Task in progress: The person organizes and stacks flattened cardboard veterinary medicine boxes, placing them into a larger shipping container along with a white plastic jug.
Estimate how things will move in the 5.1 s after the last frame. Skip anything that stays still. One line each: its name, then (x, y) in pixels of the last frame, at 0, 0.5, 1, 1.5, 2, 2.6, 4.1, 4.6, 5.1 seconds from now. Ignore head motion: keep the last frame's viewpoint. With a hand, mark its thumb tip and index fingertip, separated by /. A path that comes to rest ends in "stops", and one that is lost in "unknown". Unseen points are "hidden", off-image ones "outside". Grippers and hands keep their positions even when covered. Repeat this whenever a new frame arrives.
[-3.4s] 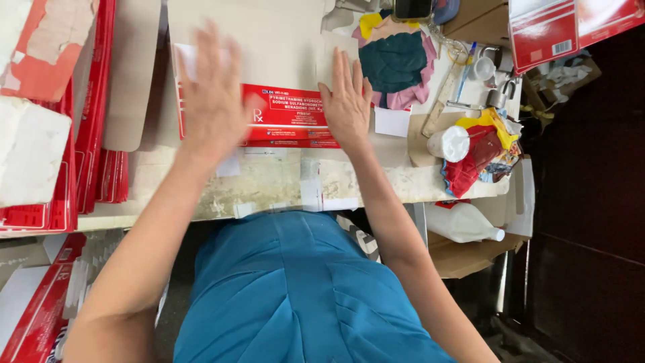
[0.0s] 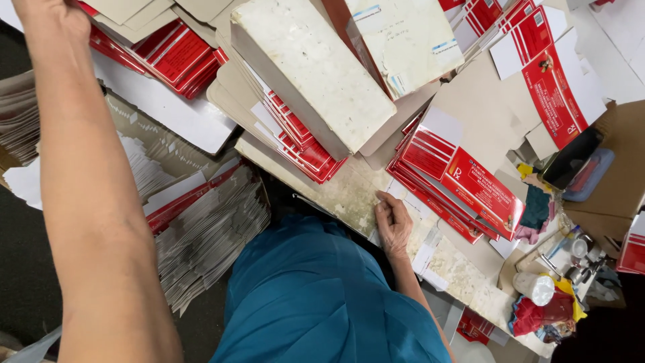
bundle of flattened red medicine cartons: hidden hidden (534, 184) (588, 260) (461, 222) (425, 225) (419, 206) (416, 205) (431, 205)
right hand: (379, 206)/(381, 194) (418, 207)/(422, 185) outside outside (557, 302)/(550, 265) (512, 264)/(507, 240) (497, 261)/(502, 249) (497, 260)/(502, 245) (497, 262)/(503, 243)

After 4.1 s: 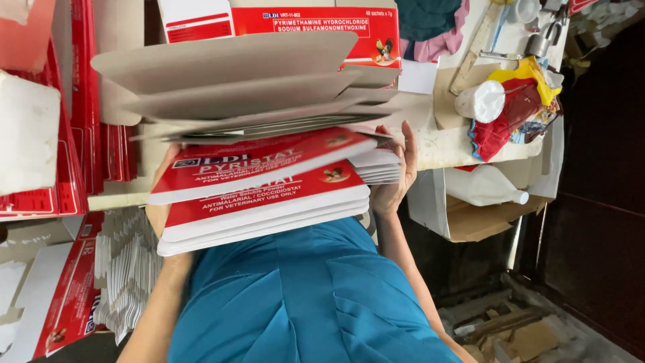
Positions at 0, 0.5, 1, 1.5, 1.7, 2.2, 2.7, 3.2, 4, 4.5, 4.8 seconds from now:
bundle of flattened red medicine cartons: (267, 156) (265, 156) (270, 153) (268, 152) (262, 152) (267, 149) (272, 141) (270, 146) (270, 134) (272, 140) (273, 144)
left hand: (187, 184)/(176, 156) (186, 193)/(184, 167) (175, 185)/(172, 147) (191, 192)/(183, 157) (189, 176)/(182, 149) (140, 175)/(144, 139) (181, 189)/(180, 148) (180, 188)/(170, 134) (154, 182)/(147, 133) (179, 201)/(180, 174) (190, 214)/(173, 160)
right hand: (399, 150)/(408, 124) (396, 151)/(401, 122) (398, 152)/(400, 120) (398, 151)/(424, 105) (392, 147)/(420, 103) (395, 148)/(418, 111) (393, 147)/(418, 111) (388, 147)/(424, 105) (393, 159)/(416, 114) stops

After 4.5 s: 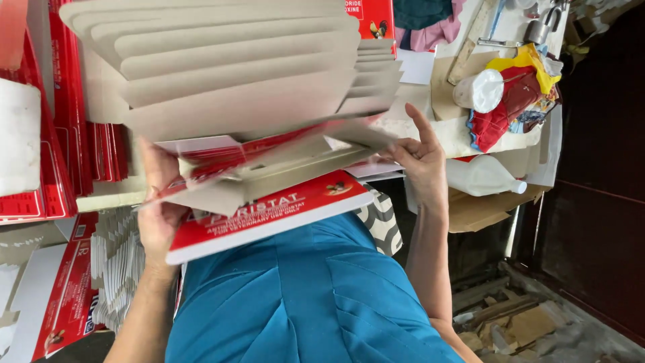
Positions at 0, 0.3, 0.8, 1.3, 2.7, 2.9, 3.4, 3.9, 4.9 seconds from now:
bundle of flattened red medicine cartons: (267, 136) (268, 139) (265, 141) (269, 141) (281, 173) (302, 166) (373, 81) (513, 57) (249, 29)
left hand: (174, 199)/(174, 172) (184, 212)/(166, 158) (188, 218)/(163, 151) (183, 202)/(148, 151) (231, 209)/(199, 151) (249, 193)/(242, 174) (258, 114)/(252, 115) (212, 75)/(187, 12) (169, 37)/outside
right hand: (389, 147)/(410, 107) (391, 142)/(411, 105) (390, 145)/(409, 106) (392, 146)/(419, 112) (391, 166)/(396, 94) (407, 142)/(414, 92) (467, 177)/(460, 128) (498, 107)/(501, 82) (348, 35)/outside

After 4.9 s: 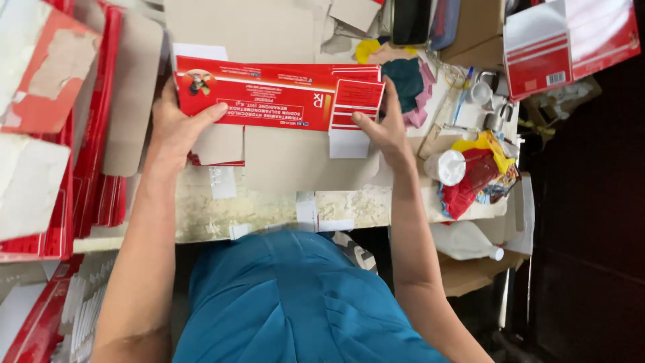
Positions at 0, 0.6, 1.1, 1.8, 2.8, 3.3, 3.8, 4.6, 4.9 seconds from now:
bundle of flattened red medicine cartons: (282, 106) (308, 146) (328, 232) (350, 299) outside outside outside outside outside
stack of flattened red medicine cartons: (247, 42) (279, 82) hidden hidden hidden hidden hidden hidden hidden
left hand: (225, 110)/(197, 79) (251, 158)/(220, 119) (257, 227)/(217, 174) (287, 292)/(291, 269) outside outside outside outside/(638, 348) (643, 343)/(644, 326)
right hand: (356, 113)/(385, 75) (380, 155)/(406, 114) (390, 252)/(440, 200) (395, 341)/(410, 326) outside outside outside (636, 357)/(618, 333) (644, 320)/(627, 302)

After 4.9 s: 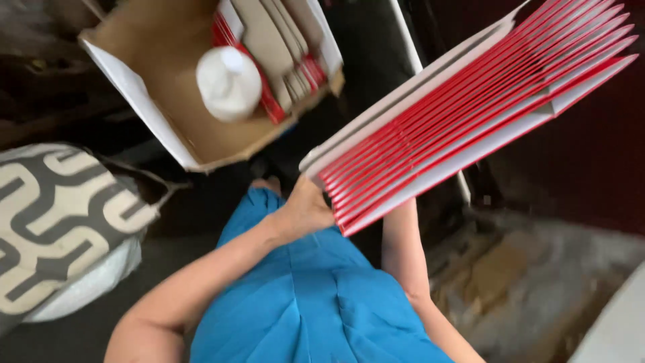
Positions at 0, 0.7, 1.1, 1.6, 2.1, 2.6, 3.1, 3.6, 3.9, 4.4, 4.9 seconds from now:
bundle of flattened red medicine cartons: (469, 121) (400, 51) (342, 55) (353, 48) (394, 36) (343, 73) (319, 96) (309, 96) (310, 98) (313, 86) (312, 85)
white plastic jug: (229, 83) (285, 82) (267, 109) (267, 126) stops
small stack of flattened red cartons: (277, 50) (277, 50) (277, 50) (277, 50) (309, 81) (327, 56) (349, 25) (350, 24) (352, 29) (354, 38) (347, 45)
left hand: (359, 207)/(358, 171) (295, 98)/(274, 83) (284, 113)/(272, 123) (320, 118)/(308, 114) (303, 108)/(289, 114) (302, 92)/(292, 100) (299, 105)/(295, 109) (306, 89)/(290, 99) (311, 84)/(290, 96) (352, 49)/(310, 45) (348, 56)/(306, 42)
right hand: (433, 153)/(413, 130) (450, 37)/(441, 23) (368, 18)/(360, 6) (370, 12)/outside outside (357, 30)/(353, 20) (329, 59)/(333, 17) (356, 32)/(358, 9) (353, 31)/(361, 8) (352, 25)/outside (339, 51)/(344, 15)

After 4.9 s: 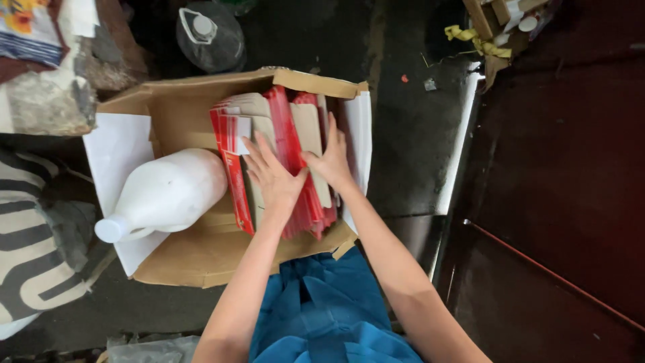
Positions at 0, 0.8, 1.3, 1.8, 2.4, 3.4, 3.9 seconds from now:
bundle of flattened red medicine cartons: (264, 166) (249, 168) (287, 180) (279, 179) (281, 199) (262, 195) (262, 195)
white plastic jug: (169, 192) (169, 192) (169, 192) (169, 192) (169, 192) (208, 207) (172, 253)
small stack of flattened red cartons: (316, 156) (294, 174) (333, 178) (325, 197) stops
large open cardboard box: (232, 176) (232, 176) (232, 176) (232, 176) (228, 184) (188, 219) (188, 219)
left hand: (309, 171)/(256, 136) (251, 181)/(232, 163) (310, 183)/(274, 149) (280, 205)/(244, 179) (179, 262)/(150, 237) (210, 232)/(191, 211) (88, 345)/(57, 338)
right hand: (304, 156)/(334, 115) (288, 166)/(316, 120) (320, 167)/(355, 133) (347, 199)/(374, 178) (255, 243)/(263, 212) (283, 302)/(291, 287) outside/(292, 347)

